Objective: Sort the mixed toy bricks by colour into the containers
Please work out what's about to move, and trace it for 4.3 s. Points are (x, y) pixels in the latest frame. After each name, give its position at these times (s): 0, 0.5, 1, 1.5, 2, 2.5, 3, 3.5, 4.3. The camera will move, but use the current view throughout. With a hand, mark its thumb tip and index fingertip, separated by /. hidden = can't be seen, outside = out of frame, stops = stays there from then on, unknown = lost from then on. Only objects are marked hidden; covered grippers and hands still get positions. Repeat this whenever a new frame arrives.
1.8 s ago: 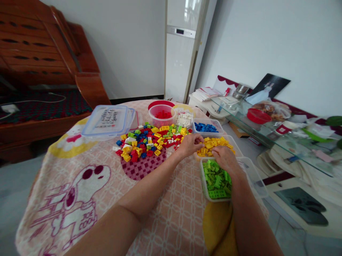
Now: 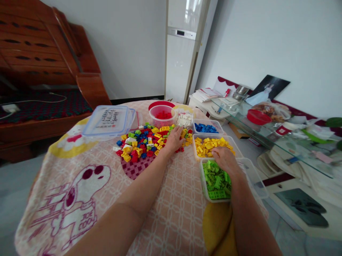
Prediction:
yellow toy brick: (184, 132) (183, 135) (200, 137) hidden hidden hidden hidden hidden hidden
left hand: (183, 139)/(184, 130) (184, 140)/(185, 137) (198, 140)/(199, 136) (189, 136)/(191, 130) (192, 136)/(191, 137) (188, 139)/(191, 138) (189, 136)/(191, 135) (188, 135)/(190, 136) (184, 145)/(188, 144)

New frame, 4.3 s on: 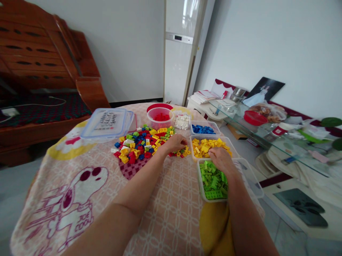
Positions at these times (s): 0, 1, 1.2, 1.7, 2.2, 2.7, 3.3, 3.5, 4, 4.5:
yellow toy brick: hidden (183, 144) (188, 138) (198, 150) (198, 150) (198, 150) hidden hidden hidden hidden
left hand: (182, 146)/(186, 146) (180, 144)/(183, 144) (184, 141)/(187, 140) (185, 140)/(189, 139) (185, 145)/(186, 146) (186, 143)/(188, 143) (187, 143)/(189, 142) (182, 148)/(187, 146) (187, 145)/(188, 145) (186, 146)/(188, 147)

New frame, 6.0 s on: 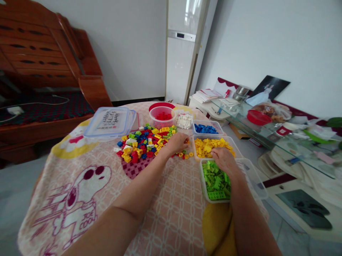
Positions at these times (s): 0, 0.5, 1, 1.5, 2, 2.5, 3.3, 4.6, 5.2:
yellow toy brick: (186, 142) (197, 141) hidden hidden hidden hidden hidden hidden hidden
yellow toy brick: (191, 154) (191, 154) (191, 151) (188, 142) (198, 143) hidden hidden hidden hidden
yellow toy brick: (186, 156) (186, 156) (186, 156) (186, 156) (186, 156) (189, 151) (191, 141) hidden hidden
left hand: (186, 145)/(188, 143) (194, 145)/(197, 142) (190, 155)/(190, 154) (187, 146)/(188, 146) (194, 146)/(200, 143) (185, 156)/(187, 156) (189, 144)/(192, 144) (176, 143)/(178, 142) (172, 142)/(175, 144)

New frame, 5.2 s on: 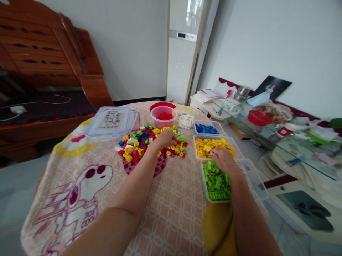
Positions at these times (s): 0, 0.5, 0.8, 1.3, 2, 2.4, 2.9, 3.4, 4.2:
yellow toy brick: hidden (177, 140) (177, 139) (192, 139) hidden hidden hidden hidden hidden
yellow toy brick: hidden hidden hidden hidden (180, 139) (180, 138) (196, 143) (200, 148) hidden
left hand: (173, 142)/(176, 144) (177, 144)/(178, 145) (177, 144)/(177, 144) (190, 143)/(193, 142) (179, 142)/(181, 141) (182, 141)/(182, 140) (197, 145)/(198, 143) (198, 149)/(200, 147) (191, 144)/(199, 142)

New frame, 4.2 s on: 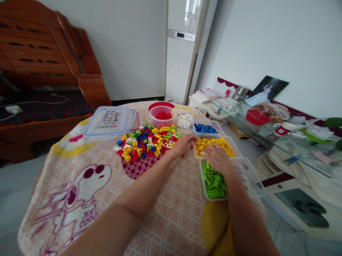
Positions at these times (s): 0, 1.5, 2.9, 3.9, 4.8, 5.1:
yellow toy brick: hidden (172, 130) (180, 138) (198, 141) hidden hidden
left hand: (190, 143)/(198, 142) (171, 134)/(174, 133) (177, 142)/(182, 140) (194, 144)/(197, 142) (171, 144)/(174, 145) (171, 143)/(174, 144)
right hand: (203, 152)/(203, 154) (213, 151)/(213, 153) (213, 151)/(213, 154) stops

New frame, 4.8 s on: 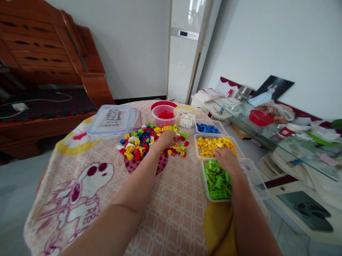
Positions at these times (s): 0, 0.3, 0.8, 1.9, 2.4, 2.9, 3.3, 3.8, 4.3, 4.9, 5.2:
yellow toy brick: (176, 141) (177, 139) (192, 139) hidden hidden hidden hidden hidden hidden hidden hidden
yellow toy brick: hidden hidden hidden (178, 147) (181, 137) (203, 145) (202, 144) hidden hidden hidden hidden
yellow toy brick: hidden hidden hidden hidden hidden hidden hidden (179, 140) (181, 138) (202, 144) hidden
left hand: (173, 143)/(176, 144) (174, 143)/(177, 144) (189, 142)/(192, 142) (175, 149)/(178, 147) (181, 141)/(183, 140) (200, 147)/(204, 144) (199, 146)/(204, 143) (176, 144)/(179, 145) (179, 144)/(181, 144) (199, 148)/(203, 145) (189, 140)/(191, 141)

